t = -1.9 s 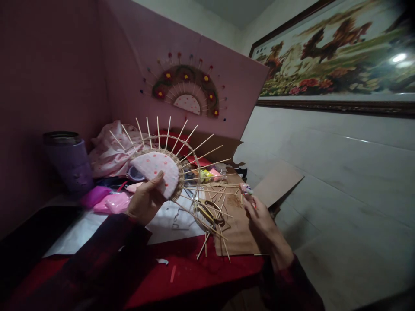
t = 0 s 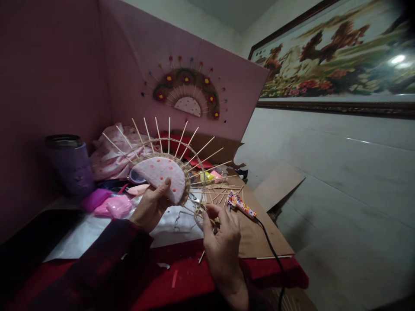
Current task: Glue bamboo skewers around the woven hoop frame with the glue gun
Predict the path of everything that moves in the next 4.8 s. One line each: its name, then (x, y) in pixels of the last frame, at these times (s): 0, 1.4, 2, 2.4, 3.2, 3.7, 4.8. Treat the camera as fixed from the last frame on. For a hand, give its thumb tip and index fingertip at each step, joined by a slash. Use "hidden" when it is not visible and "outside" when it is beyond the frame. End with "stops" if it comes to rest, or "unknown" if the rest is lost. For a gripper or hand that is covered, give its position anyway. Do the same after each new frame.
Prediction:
right hand: (205, 213)/(205, 209) (208, 215)/(203, 216) (208, 217)/(201, 213) (232, 229)/(242, 222) (240, 238)/(241, 236) (212, 246)/(209, 251) (204, 250)/(196, 247)

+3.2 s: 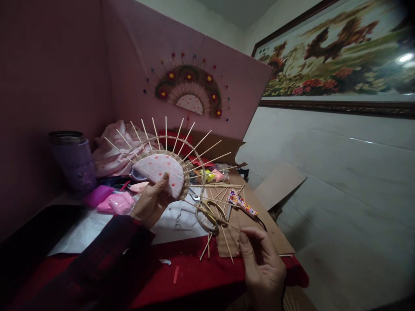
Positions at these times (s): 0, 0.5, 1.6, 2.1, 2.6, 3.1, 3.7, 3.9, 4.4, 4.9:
semicircular polka-dot fan frame with skewer spokes: (166, 172) (166, 172) (167, 172) (169, 174) (165, 170) (159, 166) (151, 168) (153, 169) (167, 172) (172, 177)
left hand: (170, 175)/(173, 173) (170, 175)/(173, 173) (175, 177)/(176, 176) (176, 179)/(179, 176) (176, 180)/(174, 166) (167, 177)/(170, 171) (162, 172)/(164, 172) (163, 173)/(165, 173) (175, 181)/(177, 181) (179, 185)/(180, 184)
right hand: (242, 236)/(242, 234) (214, 244)/(210, 248) (205, 247)/(197, 244) (227, 213)/(223, 212) (226, 212)/(223, 213) (227, 207)/(224, 210) (232, 218)/(230, 222) (228, 214)/(226, 216) (223, 197)/(220, 197) (216, 195)/(210, 190)

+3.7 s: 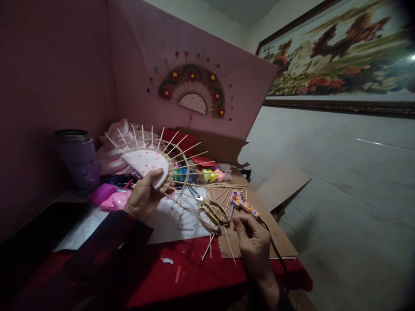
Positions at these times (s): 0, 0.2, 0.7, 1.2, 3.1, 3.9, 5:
semicircular polka-dot fan frame with skewer spokes: (154, 167) (156, 168) (169, 171) (174, 176) (163, 171) (168, 169) (169, 170)
floral-patterned hot glue gun: (241, 201) (241, 201) (241, 201) (241, 201) hidden hidden (207, 230)
left hand: (165, 171)/(167, 171) (166, 172)/(168, 172) (177, 180)/(180, 180) (181, 184)/(183, 183) (173, 178)/(176, 177) (177, 181)/(180, 177) (178, 181)/(182, 178)
right hand: (234, 219)/(232, 223) (231, 214)/(228, 216) (225, 197)/(223, 197) (219, 194)/(213, 189) unknown

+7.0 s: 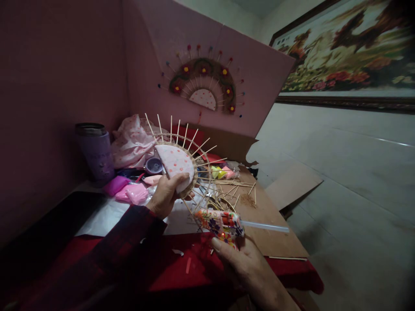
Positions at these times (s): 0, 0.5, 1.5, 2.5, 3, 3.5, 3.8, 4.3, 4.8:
floral-patterned hot glue gun: (224, 225) (224, 227) hidden (253, 204) stops

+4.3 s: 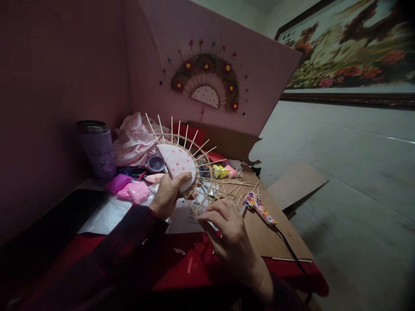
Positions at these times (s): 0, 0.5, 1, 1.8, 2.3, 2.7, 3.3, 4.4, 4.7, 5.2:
right hand: (205, 221)/(200, 222) (201, 223)/(194, 225) (206, 215)/(202, 216) (204, 212)/(204, 218) (206, 213)/(204, 215) (206, 216)/(200, 214) (204, 217)/(200, 220) (223, 211)/(218, 210) (233, 201)/(225, 199) (221, 201)/(215, 199)

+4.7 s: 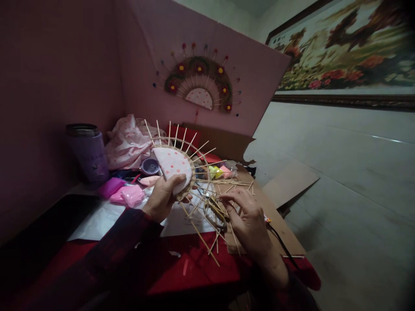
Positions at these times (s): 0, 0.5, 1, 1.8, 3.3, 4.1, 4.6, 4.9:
left hand: (186, 176)/(188, 173) (187, 177)/(189, 174) (189, 178)/(190, 176) (192, 184)/(197, 179) (192, 185)/(198, 183) (184, 177)/(192, 172) (189, 184)/(194, 180) (191, 187)/(199, 185)
right hand: (227, 202)/(219, 200) (215, 202)/(209, 201) (218, 196)/(214, 197) (222, 196)/(219, 197) (229, 194)/(223, 195) (246, 195)/(241, 193) (246, 187)/(240, 185) (233, 181)/(228, 183)

